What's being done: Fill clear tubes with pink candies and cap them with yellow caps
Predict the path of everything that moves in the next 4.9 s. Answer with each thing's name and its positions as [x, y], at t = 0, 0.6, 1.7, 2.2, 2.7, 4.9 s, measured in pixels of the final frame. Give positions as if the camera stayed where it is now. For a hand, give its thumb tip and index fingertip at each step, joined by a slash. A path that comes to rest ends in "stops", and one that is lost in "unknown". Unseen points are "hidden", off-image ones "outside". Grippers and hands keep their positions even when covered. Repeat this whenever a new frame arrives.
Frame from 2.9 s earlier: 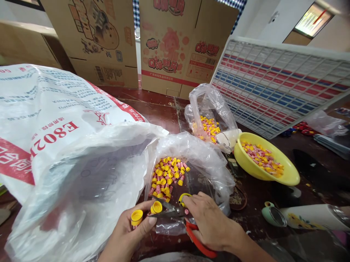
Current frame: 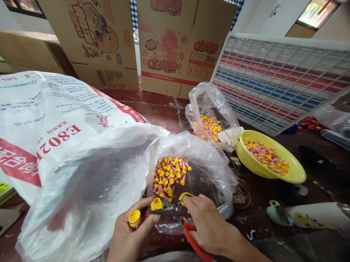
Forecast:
red and yellow handled scissors: [182, 213] [183, 215] [189, 223] [209, 199] [241, 135] [235, 187]
yellow-capped candy tube: [135, 219] [135, 217] [137, 218] [157, 181] [176, 147] [113, 256]
clear plastic tube: [153, 210] [152, 208] [154, 210] hidden hidden [136, 234]
yellow cap with pink candy: [157, 204] [157, 203] [162, 199] [190, 169] hidden hidden
right hand: [188, 223]/[183, 212] [189, 229]/[187, 223] [188, 230]/[188, 230] [206, 195]/[203, 196] [241, 142]/[244, 144] [161, 211]/[156, 208]

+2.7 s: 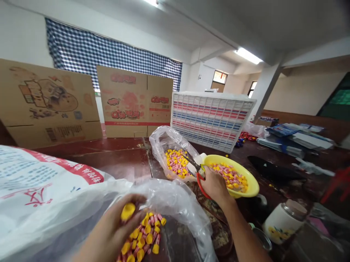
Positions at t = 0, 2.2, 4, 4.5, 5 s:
red and yellow handled scissors: [197, 169] [207, 233] stops
yellow-capped candy tube: [127, 213] outside hidden hidden hidden
left hand: [154, 193]/[154, 190] outside unknown
right hand: [199, 176]/[202, 175] outside unknown

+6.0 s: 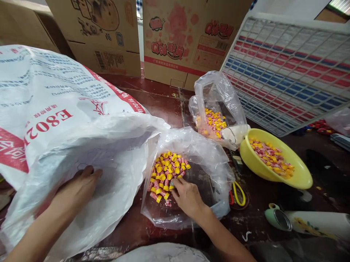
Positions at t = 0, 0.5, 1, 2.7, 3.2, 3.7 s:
clear plastic tube: hidden [151, 211] [149, 213] [128, 223] hidden hidden
yellow cap with pink candy: hidden [167, 205] [159, 209] [127, 215] hidden hidden
left hand: [90, 180]/[101, 179] [154, 220]/[158, 210] [159, 213]/[161, 209] [156, 219]/[156, 207] unknown
right hand: [175, 188]/[172, 187] [168, 203]/[173, 204] [160, 208]/[165, 211] [159, 209]/[167, 212] [169, 193]/[168, 196] [168, 192]/[162, 194]

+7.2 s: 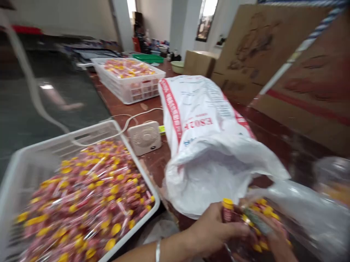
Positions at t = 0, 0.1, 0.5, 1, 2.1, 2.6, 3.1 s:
yellow-capped candy tube: [227, 211] [232, 213] [223, 176] [210, 172] [243, 231] hidden hidden
left hand: [267, 239]/[265, 230] [271, 241]/[270, 238] [222, 181]/[228, 180] [210, 172]/[210, 173] outside/[267, 258] unknown

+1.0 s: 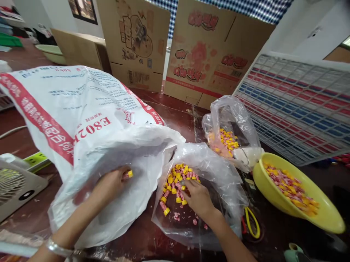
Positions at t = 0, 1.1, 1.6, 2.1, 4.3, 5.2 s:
yellow-capped candy tube: [127, 175] [142, 220] hidden hidden hidden hidden
left hand: [126, 176]/[130, 175] [163, 224]/[165, 222] unknown
right hand: [183, 189]/[182, 187] outside/[154, 212] [191, 195]/[190, 197] [189, 198]/[183, 198] [189, 194]/[187, 198] [165, 238]/[169, 224]

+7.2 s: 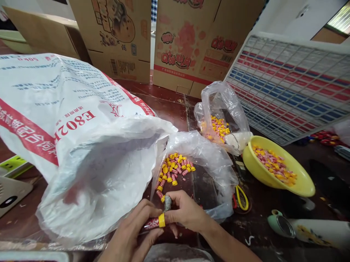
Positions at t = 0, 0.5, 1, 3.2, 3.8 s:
right hand: [159, 222]/[163, 213] [194, 170]/[190, 167] [187, 173]/[179, 171] [182, 184]/[178, 184] [182, 199]/[180, 203]

